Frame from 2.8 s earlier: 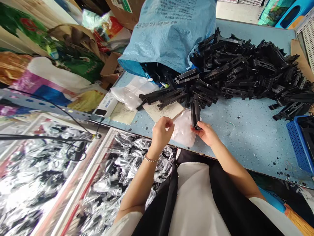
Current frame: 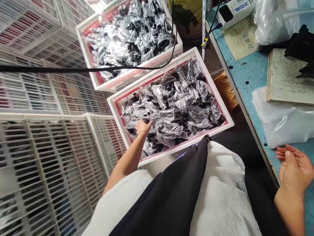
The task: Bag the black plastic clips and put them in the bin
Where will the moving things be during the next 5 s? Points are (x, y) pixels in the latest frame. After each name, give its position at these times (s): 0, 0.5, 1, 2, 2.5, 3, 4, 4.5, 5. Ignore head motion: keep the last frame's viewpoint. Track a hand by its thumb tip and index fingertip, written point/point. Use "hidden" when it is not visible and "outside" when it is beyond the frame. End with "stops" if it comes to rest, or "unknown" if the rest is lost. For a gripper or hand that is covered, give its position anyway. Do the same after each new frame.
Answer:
bagged black clips: (137, 129) (133, 138) (137, 127) (134, 123) stops
left hand: (153, 122)/(144, 120) (138, 127)/(137, 130) (150, 124)/(145, 124) (159, 143)/(154, 142) (163, 137)/(158, 131) (166, 141)/(164, 139) (177, 121)/(171, 113) (171, 124)/(170, 122) (184, 121)/(183, 120)

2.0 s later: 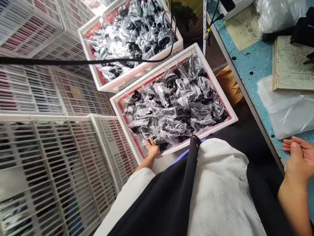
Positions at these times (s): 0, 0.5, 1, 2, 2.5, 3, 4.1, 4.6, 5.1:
left hand: (163, 141)/(158, 140) (167, 135)/(161, 129) (170, 139)/(167, 137) (180, 119)/(173, 111) (174, 121)/(173, 120) (187, 119)/(186, 118) (173, 105)/(169, 97) (155, 112)/(151, 110) (157, 97)/(151, 90)

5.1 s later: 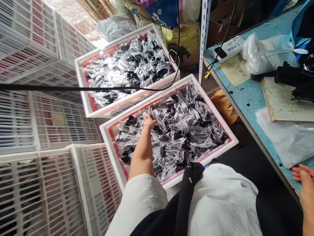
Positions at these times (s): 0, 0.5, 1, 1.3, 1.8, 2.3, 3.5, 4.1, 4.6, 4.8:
left hand: (154, 121)/(148, 114) (167, 129)/(157, 128) (171, 119)/(164, 115) (186, 133)/(181, 125) (186, 134)/(181, 125) (273, 134)/(275, 122) (302, 152)/(296, 153) outside outside outside
right hand: (297, 169)/(298, 164) (298, 169)/(298, 165) (299, 169)/(296, 164) (298, 170)/(294, 164) (300, 172)/(292, 165) outside outside outside outside outside

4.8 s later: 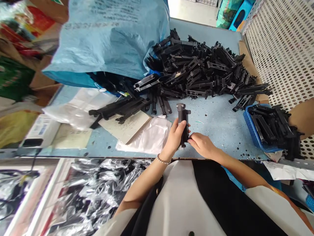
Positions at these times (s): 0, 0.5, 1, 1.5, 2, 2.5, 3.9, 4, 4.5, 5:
bunch of black plastic clips: (183, 125) (206, 134) (227, 137) stops
bunch of black plastic clips: hidden (130, 105) (189, 131) (183, 127) (184, 132) (193, 144) (192, 150) (192, 150) (211, 145) (225, 158)
bunch of black plastic clips: hidden hidden hidden hidden hidden hidden (202, 127) (195, 129) (203, 145) (213, 156)
bunch of black plastic clips: hidden hidden hidden hidden hidden hidden hidden hidden (164, 105) (162, 99)
left hand: (184, 121)/(186, 123) (148, 107)/(140, 94) (195, 126)/(192, 115) (187, 118)/(187, 112) (189, 124)/(188, 114) (193, 133)/(193, 128) (189, 114)/(186, 112) (187, 118)/(185, 116) (196, 135)/(195, 125) (166, 99)/(165, 99)
right hand: (188, 141)/(192, 145) (216, 140)/(223, 147) (196, 121)/(199, 124) (189, 145)/(194, 144) (193, 133)/(196, 131) (199, 133)/(200, 132) (188, 144)/(194, 143) (186, 144)/(191, 145) (214, 131)/(212, 128) (215, 128)/(212, 126)

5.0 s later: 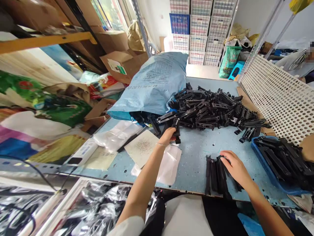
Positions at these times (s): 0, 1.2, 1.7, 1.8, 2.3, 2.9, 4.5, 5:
bunch of black plastic clips: (176, 130) (190, 148) (204, 177) (203, 174) (195, 168) stops
bunch of black plastic clips: hidden hidden hidden hidden (199, 144) (196, 168) hidden hidden
bunch of black plastic clips: hidden hidden hidden hidden hidden hidden (182, 140) (196, 165)
left hand: (179, 130)/(178, 130) (189, 145)/(192, 146) (199, 167)/(201, 161) (197, 159)/(201, 154) (198, 143)/(201, 139) (200, 155)/(204, 170) (184, 139)/(183, 129) (199, 160)/(203, 154)
right hand: (222, 157)/(219, 155) (199, 151)/(200, 155) (202, 165)/(201, 163) (205, 165)/(204, 163) (216, 149)/(213, 143) (203, 159)/(207, 154) unknown

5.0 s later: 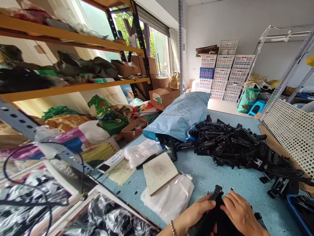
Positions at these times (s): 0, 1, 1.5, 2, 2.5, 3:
bunch of black plastic clips: (263, 232) (263, 232) outside (261, 235) outside outside
bunch of black plastic clips: (210, 211) (199, 203) (198, 180) (197, 164) stops
small clear plastic bag: hidden (181, 201) (181, 201) (181, 201) (181, 201) (175, 198)
left hand: (215, 205)/(219, 198) (201, 193)/(201, 186) unknown
right hand: (224, 200)/(223, 203) (216, 227)/(220, 231) outside/(266, 228) outside/(261, 223) (195, 216)/(198, 211) (189, 186)/(189, 192)

